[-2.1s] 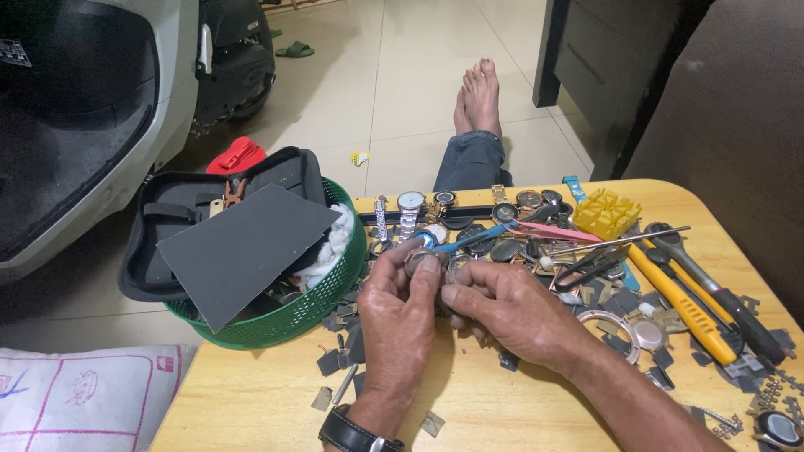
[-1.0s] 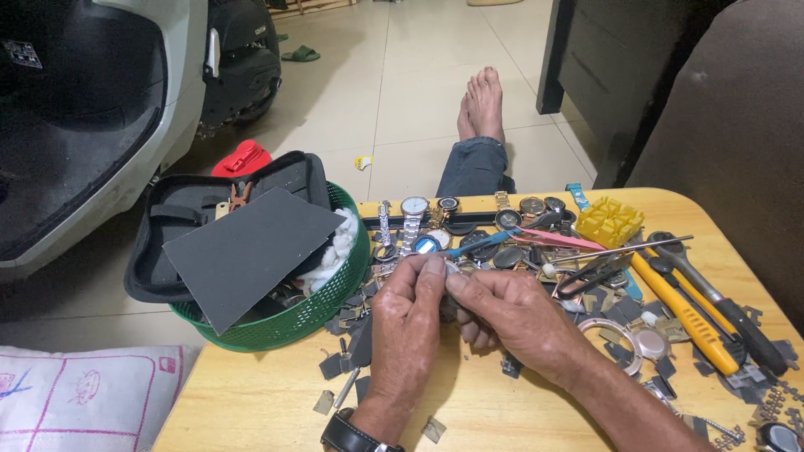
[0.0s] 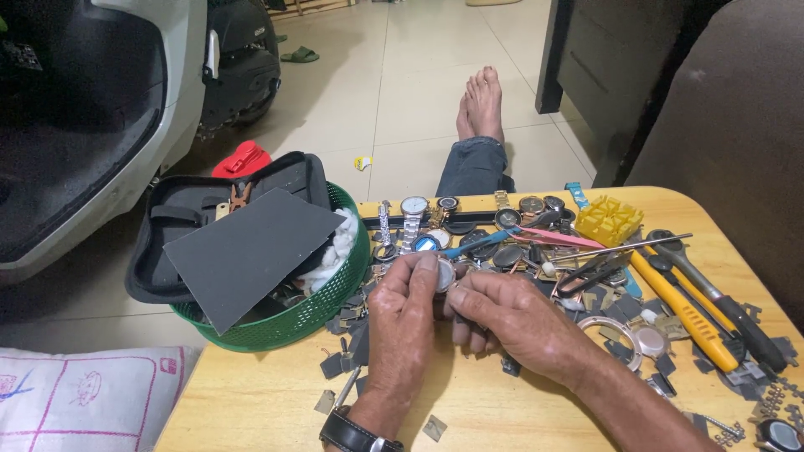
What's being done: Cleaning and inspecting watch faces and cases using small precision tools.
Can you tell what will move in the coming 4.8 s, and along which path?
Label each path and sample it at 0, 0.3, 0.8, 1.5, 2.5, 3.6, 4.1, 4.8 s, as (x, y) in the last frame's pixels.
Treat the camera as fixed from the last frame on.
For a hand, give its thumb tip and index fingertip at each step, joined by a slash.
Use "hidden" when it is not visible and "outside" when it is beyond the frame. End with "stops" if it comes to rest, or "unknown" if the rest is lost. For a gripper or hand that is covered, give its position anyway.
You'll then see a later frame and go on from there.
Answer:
rose-gold metal-band wristwatch: (442, 275) (443, 275) (445, 271) (438, 261) (440, 253) (437, 244) (472, 279) (495, 279)
small dark sandpaper piece: (450, 294) (445, 302) (449, 289) (447, 282) (454, 272) (454, 262) (485, 251) (492, 240)
left hand: (431, 264)/(447, 269) (429, 263)/(447, 268) (433, 263)/(439, 249) (433, 267)/(428, 244) (440, 267)/(425, 241) (440, 248)/(432, 238) (461, 266)/(448, 265) (487, 287)/(480, 259)
right hand: (458, 296)/(451, 317) (453, 304)/(454, 321) (459, 289)/(456, 318) (457, 281)/(460, 318) (461, 279)/(465, 312) (467, 267)/(472, 304) (497, 252)/(495, 260) (504, 237)/(496, 265)

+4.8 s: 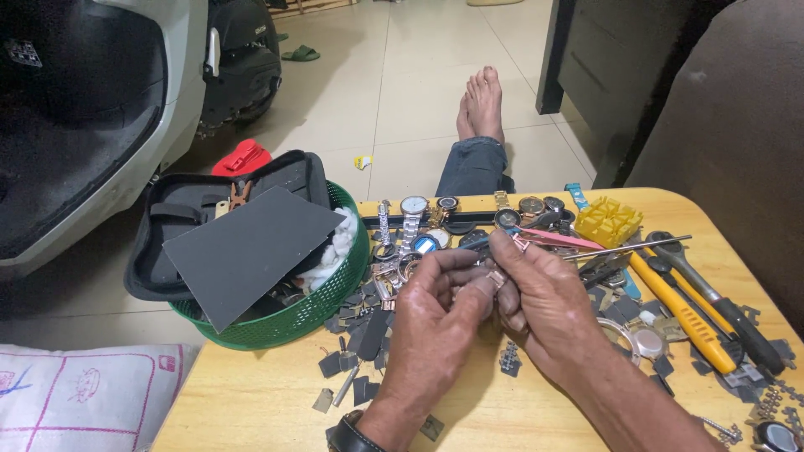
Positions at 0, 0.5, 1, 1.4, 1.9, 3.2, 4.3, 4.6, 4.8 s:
rose-gold metal-band wristwatch: (494, 280) (473, 275) (477, 287) (463, 285) (471, 292) (461, 288) (463, 281) (469, 281) (473, 281)
small dark sandpaper piece: (491, 241) (491, 245) (491, 248) (478, 262) (486, 252) (474, 259) (477, 266) (486, 257) (490, 254)
left hand: (485, 289)/(479, 260) (465, 276)/(454, 250) (496, 298)/(466, 249) (467, 291)/(445, 243) (477, 293)/(460, 249) (462, 266)/(466, 273) (468, 284)/(450, 229) (470, 284)/(444, 234) (482, 287)/(474, 272)
right hand: (504, 238)/(495, 266) (485, 270)/(462, 261) (502, 248)/(493, 250) (485, 266)/(475, 262) (491, 261)/(485, 259) (485, 273)/(478, 273) (489, 260)/(478, 262) (500, 256)/(489, 257) (501, 257)/(491, 255)

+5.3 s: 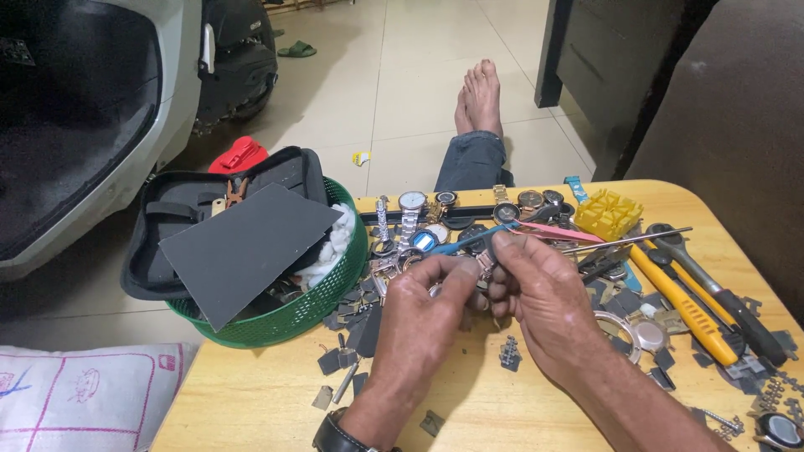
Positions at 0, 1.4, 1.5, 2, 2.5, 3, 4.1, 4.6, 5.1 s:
rose-gold metal-band wristwatch: (477, 271) (463, 269) (461, 264) (466, 284) (473, 284) (478, 295) (471, 305) (476, 297) (467, 292)
small dark sandpaper piece: (494, 242) (495, 246) (474, 268) (477, 258) (479, 248) (489, 242) (488, 243) (480, 251) (487, 257)
left hand: (474, 272)/(481, 280) (465, 276)/(457, 252) (465, 274)/(458, 245) (469, 292)/(468, 225) (480, 291)/(480, 274) (484, 305)/(489, 286) (471, 309)/(487, 298) (475, 301)/(483, 298) (467, 290)/(473, 293)
right hand: (503, 244)/(488, 254) (505, 249)/(496, 253) (485, 265)/(478, 269) (477, 268)/(476, 281) (488, 256)/(481, 265) (497, 246)/(492, 265) (500, 247)/(499, 264) (488, 255)/(488, 270) (479, 270)/(470, 249)

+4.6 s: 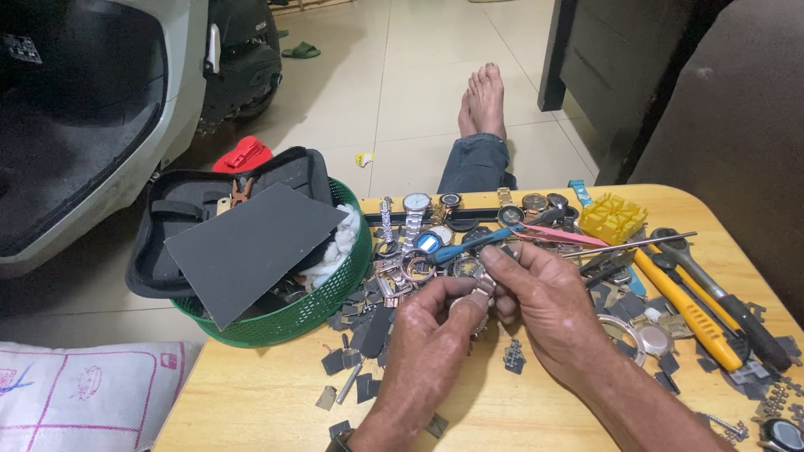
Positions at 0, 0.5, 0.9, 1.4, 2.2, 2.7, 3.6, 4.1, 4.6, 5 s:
rose-gold metal-band wristwatch: (480, 299) (471, 294) (451, 288) (451, 290) (463, 292) (467, 293) (468, 289) (448, 282) (455, 276) (466, 271)
small dark sandpaper piece: (485, 254) (491, 260) (472, 275) (472, 264) (498, 252) (490, 249) (494, 248) (501, 249) (488, 259) (493, 257)
left hand: (479, 303)/(487, 300) (472, 292)/(477, 295) (457, 295)/(469, 269) (465, 298)/(472, 268) (474, 305)/(479, 277) (479, 303)/(483, 289) (457, 271)/(477, 296) (476, 285)/(462, 257) (462, 280)/(463, 230) (468, 273)/(466, 221)
right hand: (492, 257)/(492, 272) (484, 272)/(474, 251) (478, 277)/(458, 266) (473, 272)/(479, 286) (493, 260)/(484, 261) (502, 249)/(492, 261) (503, 255)/(496, 261) (521, 244)/(495, 243) (483, 267)/(477, 270) (495, 263)/(479, 265)

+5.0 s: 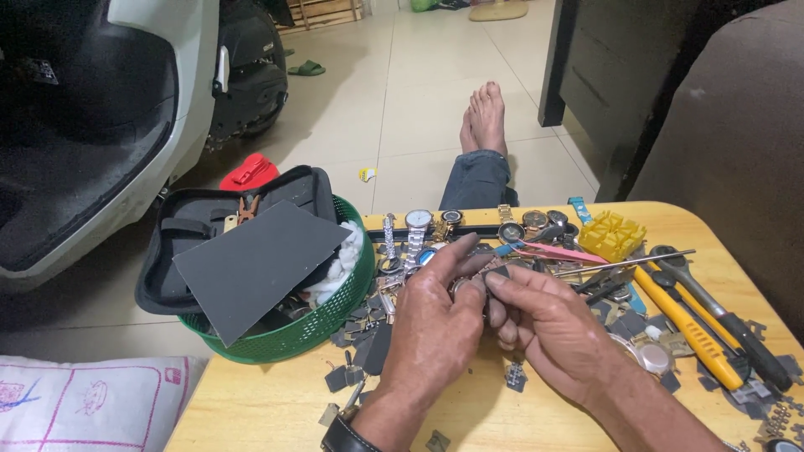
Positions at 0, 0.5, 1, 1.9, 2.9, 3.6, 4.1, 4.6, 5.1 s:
rose-gold metal-band wristwatch: (470, 288) (467, 295) (466, 304) (469, 313) (449, 297) (455, 304) (458, 305) (455, 317) (458, 317)
small dark sandpaper piece: (496, 274) (493, 268) (487, 265) (495, 264) (475, 285) (466, 275) hidden hidden hidden
left hand: (472, 290)/(470, 238) (477, 300)/(458, 256) (476, 302)/(480, 287) (484, 313)/(486, 314) (456, 298)/(470, 278) (466, 304)/(477, 277) (473, 304)/(479, 285) (479, 299)/(488, 291) (478, 305)/(482, 284)
right hand: (499, 279)/(483, 281) (495, 276)/(483, 278) (490, 273)/(486, 287) (505, 262)/(488, 281) (485, 292)/(469, 266) (478, 273)/(471, 292) (483, 279)/(482, 299) (477, 278)/(478, 305) (484, 279)/(484, 289)

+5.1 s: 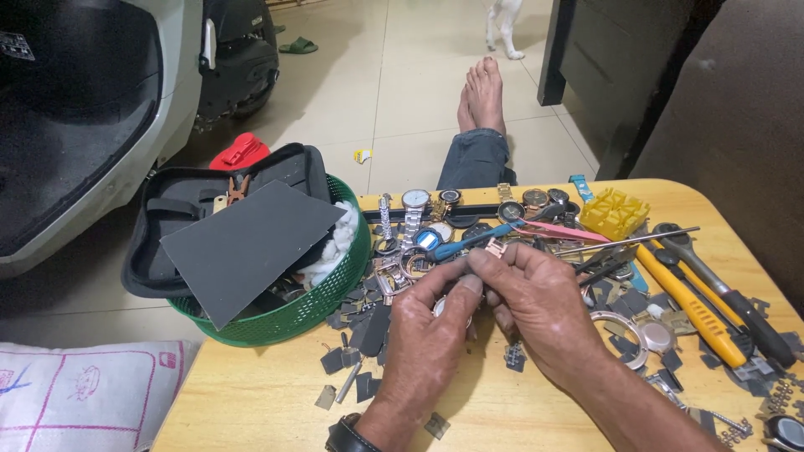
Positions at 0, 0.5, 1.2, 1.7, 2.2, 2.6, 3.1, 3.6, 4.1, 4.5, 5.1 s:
rose-gold metal-band wristwatch: (455, 299) (468, 295) (461, 302) (451, 285) (459, 286) (469, 290) (462, 286) (463, 287) (474, 294) stops
small dark sandpaper piece: hidden (503, 235) (486, 255) (495, 247) (468, 266) (480, 251) (468, 265) (473, 263) (485, 245) (495, 237) (508, 239)
left hand: (475, 286)/(479, 265) (483, 291)/(490, 285) (481, 301)/(490, 286) (470, 290)/(471, 264) (470, 301)/(450, 235) (475, 297)/(447, 235) (472, 294)/(442, 240) (473, 292)/(446, 239) (477, 297)/(459, 245) (477, 301)/(461, 248) (473, 303)/(465, 251)
right hand: (481, 260)/(481, 271) (510, 234)/(499, 273) (496, 252)/(491, 266) (506, 253)/(493, 236) (480, 269)/(475, 273) (488, 252)/(483, 275) (481, 271)/(477, 274) (483, 269)/(481, 276) (493, 250)/(485, 273) (502, 244)/(490, 270) (507, 242)/(494, 255)

